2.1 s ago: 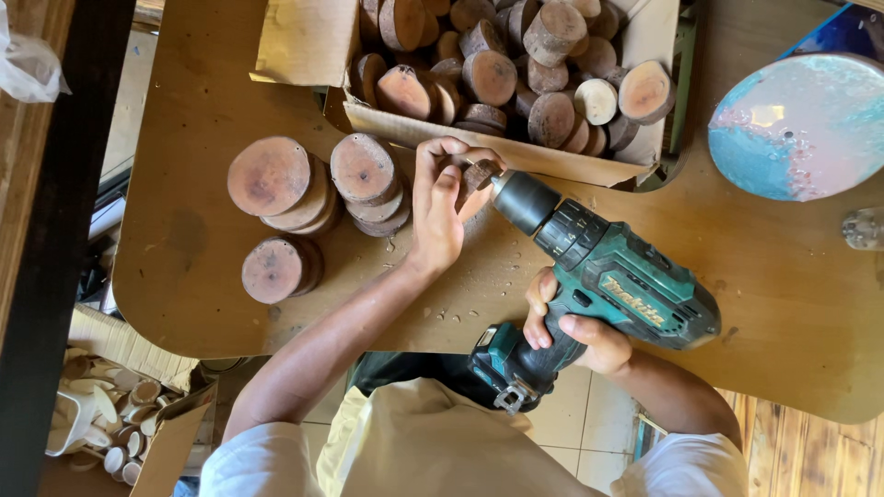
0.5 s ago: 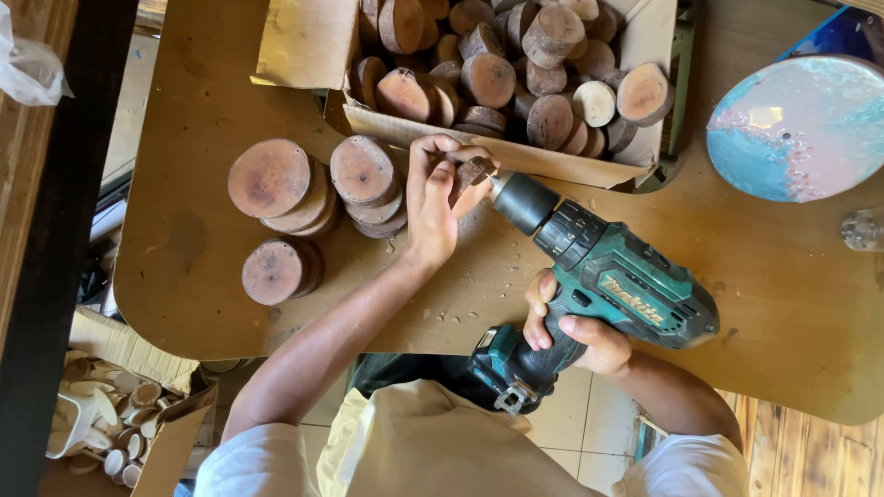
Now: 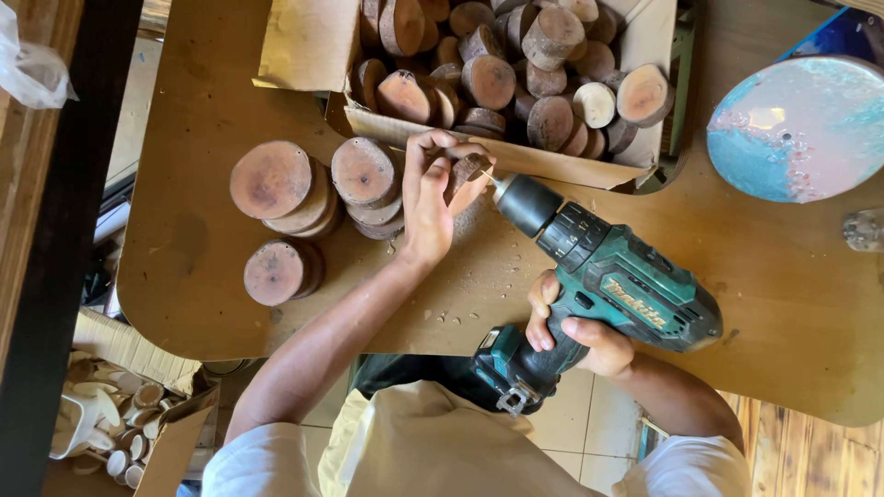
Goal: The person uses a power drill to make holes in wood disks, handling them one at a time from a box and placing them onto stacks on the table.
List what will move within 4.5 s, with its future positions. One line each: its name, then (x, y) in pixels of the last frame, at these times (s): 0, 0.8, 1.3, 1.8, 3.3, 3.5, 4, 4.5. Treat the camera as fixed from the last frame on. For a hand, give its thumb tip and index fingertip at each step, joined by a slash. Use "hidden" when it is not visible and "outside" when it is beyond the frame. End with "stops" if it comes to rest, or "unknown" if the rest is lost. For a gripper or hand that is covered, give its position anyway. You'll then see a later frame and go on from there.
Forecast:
teal Makita cordless drill: (610, 284) (627, 275) (629, 228) (599, 218) (583, 214) stops
large wood disk with bark edge: (467, 181) (456, 176) (465, 179) (474, 188) (483, 190) (489, 190) (481, 202) (365, 301)
left hand: (443, 158)/(452, 139) (418, 149)/(450, 136) (457, 169)/(478, 141) (476, 172)/(486, 152) (448, 171)/(492, 145) (464, 176)/(496, 142) (454, 182)/(502, 151) (419, 330)/(377, 249)
right hand: (569, 327)/(548, 300) (590, 328)/(556, 282) (618, 275)/(567, 224) (599, 252)/(543, 219) (587, 249)/(534, 223) (588, 248)/(534, 223) (586, 249)/(532, 226) (581, 245)/(534, 236)

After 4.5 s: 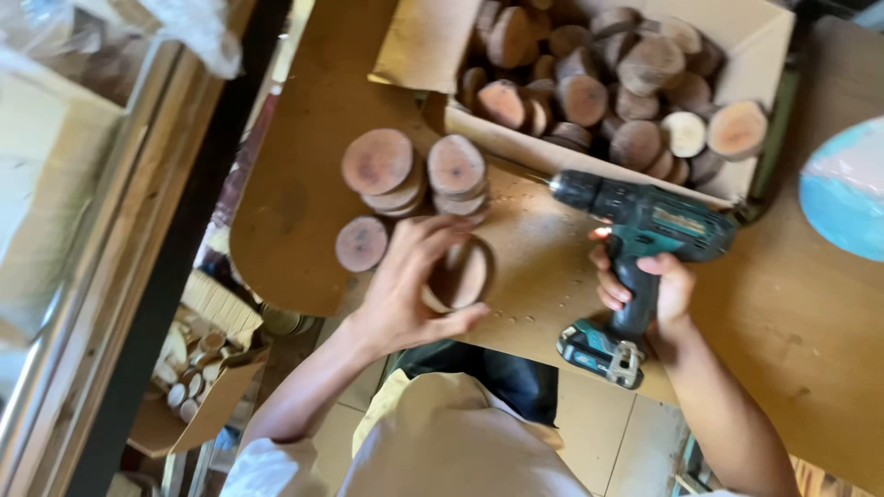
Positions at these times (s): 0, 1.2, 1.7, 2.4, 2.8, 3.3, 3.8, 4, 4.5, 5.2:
large wood disk with bark edge: (457, 272) (354, 242) stops
medium wood disk with bark edge: (656, 59) (656, 59) (656, 59) (656, 59) (656, 59) (656, 59) (677, 56) (715, 100) (707, 104) (671, 59)
left hand: (489, 313)/(466, 233) (390, 277)/(301, 198) (380, 265)/(287, 199) (373, 292)/(295, 187) (484, 141)/(485, 72) (590, 100)/(581, 79) (694, 80)/(659, 62) (738, 97)/(719, 74) (729, 92)/(719, 80) (587, 87)/(583, 78)
right hand: (651, 266)/(602, 252) (642, 267)/(594, 234) (641, 265)/(592, 234) (648, 266)/(597, 239) (643, 265)/(593, 239) (644, 264)/(595, 240) stops

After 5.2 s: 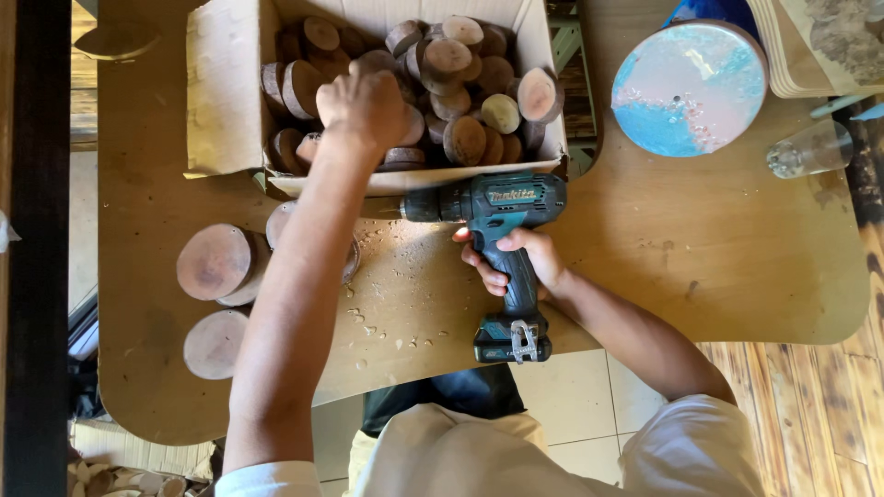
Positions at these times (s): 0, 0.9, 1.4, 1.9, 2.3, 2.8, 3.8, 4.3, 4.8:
medium wood disk with bark edge: (446, 58) (446, 58) (451, 54) (448, 36) (466, 49) (481, 71) (429, 198) (412, 204) (403, 206)
left hand: (384, 109)/(382, 100) (560, 109)/(518, 75) (479, 62)/(428, 8) (425, 18)/(453, 31) (436, 36)/(491, 36) (453, 55)/(499, 39) (388, 182)/(449, 182) (376, 187)/(440, 182) (371, 185)/(428, 167)

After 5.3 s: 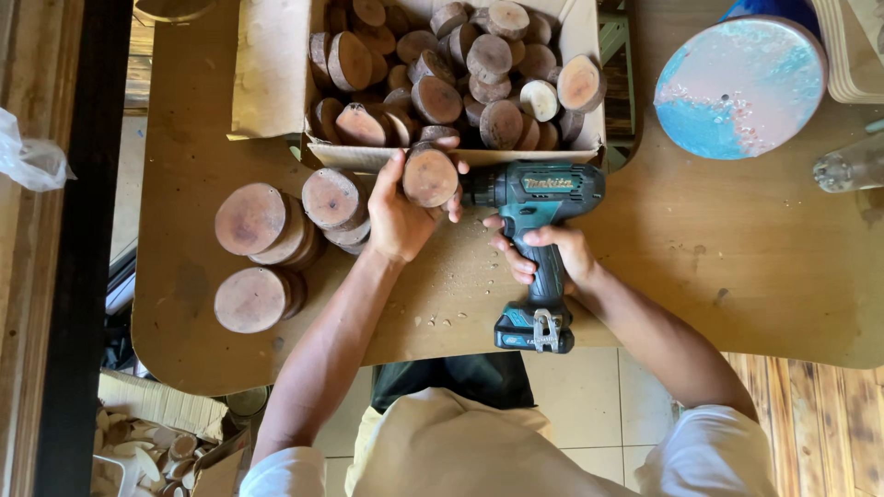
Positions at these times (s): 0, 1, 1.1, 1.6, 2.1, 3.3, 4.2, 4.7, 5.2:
teal Makita cordless drill: (533, 206) (572, 240) (572, 236) stops
left hand: (397, 153)/(454, 140) (398, 154)/(448, 157) (394, 153)/(446, 160) (397, 158)/(432, 169) (394, 156)/(427, 175) (394, 156)/(435, 183) (400, 163)/(426, 182) (402, 165)/(428, 181) (404, 164)/(421, 165)
right hand: (535, 243)/(492, 226) (544, 287)/(512, 237) (546, 283)/(509, 233) (547, 280)/(512, 248) stops

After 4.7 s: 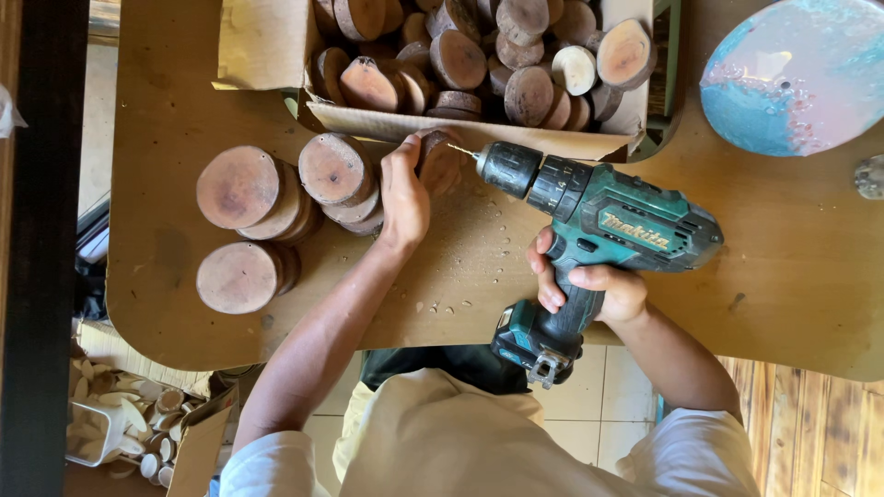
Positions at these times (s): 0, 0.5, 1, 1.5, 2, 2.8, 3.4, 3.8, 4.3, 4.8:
teal Makita cordless drill: (601, 232) (601, 233) (635, 249) (625, 249) (619, 251) (617, 246) (613, 243) (604, 239) stops
left hand: (419, 137)/(445, 157) (420, 135)/(437, 137) (403, 138)/(462, 127) (412, 137)/(465, 125) (422, 135)/(474, 119) (423, 135)/(473, 120) (423, 135)/(468, 121) (424, 140)/(465, 131) (418, 141)/(466, 139) (417, 141)/(461, 143)
right hand: (573, 281)/(538, 246) (576, 283)/(538, 247) (601, 302)/(566, 252) (594, 298)/(557, 253) (586, 301)/(549, 256) (588, 297)/(548, 253) (582, 292)/(547, 252) (576, 288)/(540, 252) (577, 292)/(539, 253) (574, 290)/(542, 259)

